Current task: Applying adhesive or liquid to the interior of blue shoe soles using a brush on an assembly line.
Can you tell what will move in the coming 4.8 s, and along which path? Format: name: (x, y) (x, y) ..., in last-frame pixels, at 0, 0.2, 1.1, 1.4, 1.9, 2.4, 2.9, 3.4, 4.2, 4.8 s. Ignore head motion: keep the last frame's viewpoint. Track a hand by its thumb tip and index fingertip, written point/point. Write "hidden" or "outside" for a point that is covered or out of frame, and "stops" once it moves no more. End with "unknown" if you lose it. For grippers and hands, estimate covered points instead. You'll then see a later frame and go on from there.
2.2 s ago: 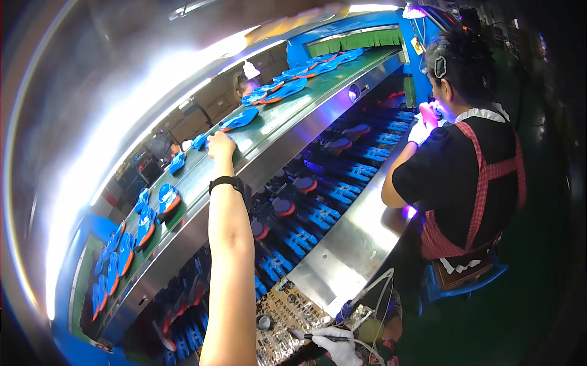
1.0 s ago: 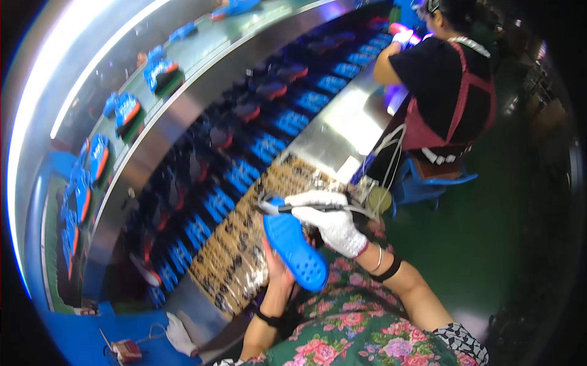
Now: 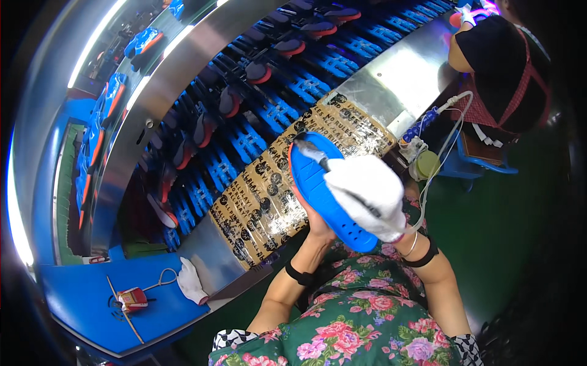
black-handled glue brush with feed tube: (338, 176) (343, 189) (338, 215) (339, 215) (349, 211) (343, 237) (371, 189) (363, 185) (365, 171) (365, 194)
blue shoe sole with orange edge: (327, 192) (321, 191) (314, 173) (301, 165) (295, 164) (313, 163) (313, 151) (325, 188) (342, 186) (335, 175)
left hand: (288, 188)/(325, 165) (286, 185)/(319, 160) (273, 172)/(331, 168) (259, 169)/(315, 151) (254, 163)/(310, 154) (271, 141)/(332, 144) (297, 147)/(316, 134) (291, 196)/(329, 177) (327, 199)/(353, 186) (327, 187)/(348, 163)
right hand: (340, 191)/(336, 179) (340, 205)/(336, 195) (339, 223)/(332, 216) (341, 226)/(335, 219) (348, 222)/(347, 215) (343, 246)/(335, 240) (380, 192)/(375, 181) (367, 188)/(363, 178) (369, 197)/(360, 179) (368, 212)/(368, 198)

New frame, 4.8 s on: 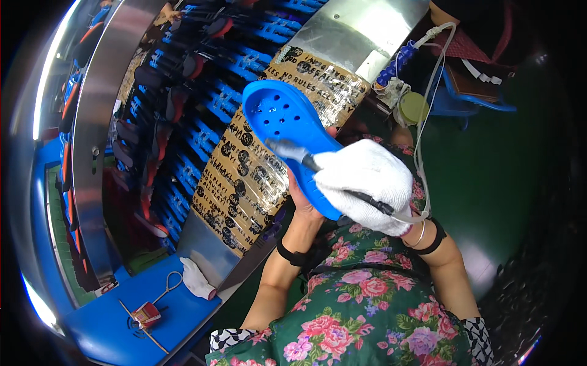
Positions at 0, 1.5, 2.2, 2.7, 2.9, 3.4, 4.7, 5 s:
black-handled glue brush with feed tube: (323, 171) (342, 185) (338, 207) (334, 209) (339, 196) (360, 136) (354, 146) (342, 210)
blue shoe sole with orange edge: (295, 146) (288, 117) (314, 113) (311, 112) (310, 113) (313, 130) (298, 116) (286, 95)
left hand: (283, 166)/(311, 126) (254, 138)/(314, 105) (270, 131)/(330, 108) (270, 123)/(328, 108) (269, 124)/(325, 115) (278, 134)/(325, 124) (251, 125)/(320, 107) (233, 116)/(303, 92)
right hand: (332, 191)/(325, 177) (343, 197)/(340, 185) (346, 219)/(338, 215) (338, 218)/(333, 210) (342, 202)/(337, 190) (353, 152)/(341, 147) (357, 153)/(347, 137) (339, 215)/(333, 204)

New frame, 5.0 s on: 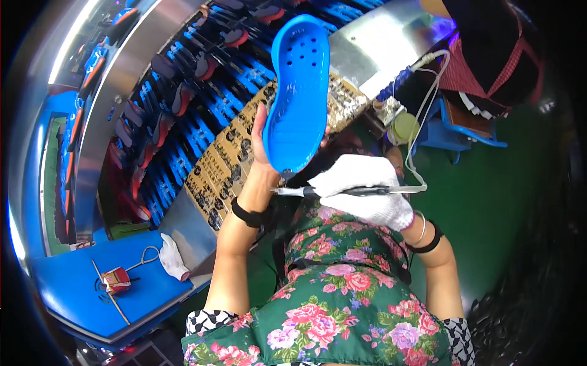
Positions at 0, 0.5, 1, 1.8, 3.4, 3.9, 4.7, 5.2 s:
black-handled glue brush with feed tube: (330, 191) (372, 154) (351, 137) (347, 134) (338, 136) (345, 127) (326, 129) (315, 132)
blue shoe sole with orange edge: (297, 96) (216, 51) outside stops
blue shoe sole with orange edge: hidden hidden hidden outside outside outside (309, 149) (310, 144)
left hand: (251, 103)/(312, 97) (150, 115)/(246, 38) outside outside outside (236, 14)/(237, 2) (262, 143)/(300, 119) (277, 151)/(311, 131)
right hand: (327, 196)/(324, 184) (383, 157)/(375, 144) (355, 136)/(350, 129) (345, 133)/(341, 127) (337, 135)/(333, 129) (347, 125)/(343, 119) (330, 141)/(328, 122) (319, 154)/(305, 136)

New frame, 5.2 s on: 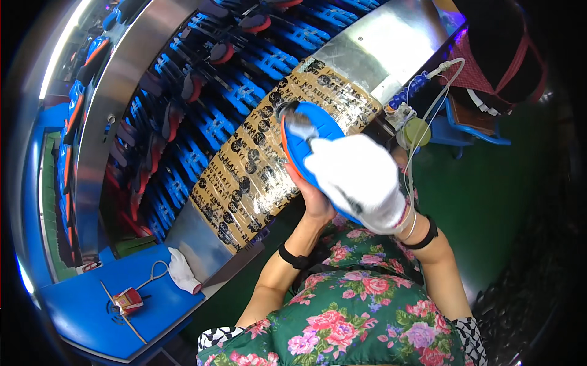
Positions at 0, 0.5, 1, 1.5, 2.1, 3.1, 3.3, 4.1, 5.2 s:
black-handled glue brush with feed tube: (326, 156) (320, 175) (332, 167) (323, 197) (328, 194) (335, 214) (330, 223) (350, 159) (331, 184)
blue shoe sole with orange edge: (316, 160) (305, 157) (306, 162) (292, 149) (281, 144) (285, 145) (297, 146) (290, 155) (314, 158)
left hand: (282, 166)/(315, 142) (265, 166)/(307, 139) (260, 168)/(290, 138) (247, 154)/(312, 137) (235, 150)/(298, 131) (237, 128)/(306, 119) (252, 119)/(322, 124) (238, 166)/(274, 141) (305, 175)/(336, 153)
right hand: (329, 177)/(315, 161) (326, 189)/(320, 179) (340, 187)/(334, 175) (330, 207)/(326, 200) (331, 208)/(325, 201) (335, 223)/(330, 218) (332, 231)/(324, 226) (357, 159)/(349, 149) (340, 195)/(330, 181)

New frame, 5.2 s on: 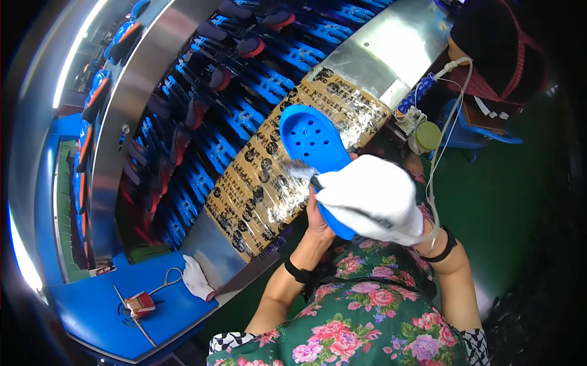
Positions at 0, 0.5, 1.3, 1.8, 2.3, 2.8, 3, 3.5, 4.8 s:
black-handled glue brush with feed tube: (330, 190) (355, 163) (342, 201) (355, 194) (344, 227) (342, 237) (346, 216) (355, 192) (417, 147)
blue shoe sole with orange edge: (321, 167) (313, 161) (295, 144) (296, 139) (305, 134) (319, 139) (328, 135) (320, 137) (202, 62)
left hand: (311, 184)/(344, 160) (298, 171)/(331, 143) (273, 159)/(319, 125) (268, 153)/(326, 127) (269, 145)/(329, 124) (274, 141)/(344, 139) (282, 140)/(339, 131) (284, 143)/(330, 134) (134, 152)/(230, 35)
right hand: (341, 201)/(328, 188) (353, 181)/(352, 169) (347, 213)/(341, 205) (352, 210)/(348, 201) (348, 230)/(341, 226) (350, 243)/(341, 236) (348, 233)/(339, 228) (358, 202)/(355, 191) (428, 153)/(424, 140)

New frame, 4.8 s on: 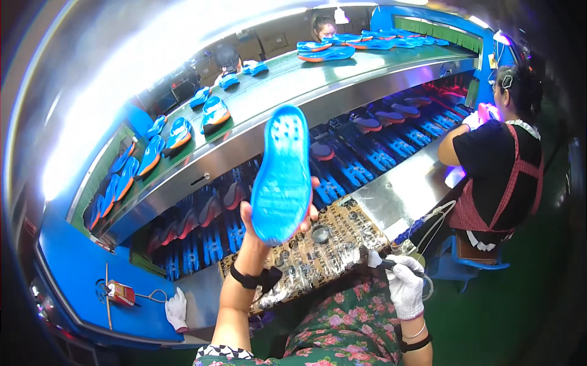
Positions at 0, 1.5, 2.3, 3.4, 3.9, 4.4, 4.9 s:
black-handled glue brush with feed tube: (390, 264) (373, 260) (375, 246) (358, 259) (366, 249) (344, 254) (326, 267)
blue shoe sole with orange edge: (283, 176) (252, 97) stops
blue shoe sole with orange edge: (327, 54) (327, 54) (329, 55) (309, 112) (320, 277) (330, 267) (325, 263)
left hand: (232, 203)/(304, 170) (337, 76)/(329, 54) (345, 73)/(338, 52) (312, 132)/(302, 107) (306, 274)/(329, 271) (299, 254)/(333, 244) (301, 263)/(328, 257)
right hand: (397, 269)/(396, 261) (373, 261)/(372, 255) (376, 250)/(374, 245) (360, 258)/(360, 252) (368, 251)/(366, 243) (344, 259)/(345, 249) (324, 277)/(321, 267)

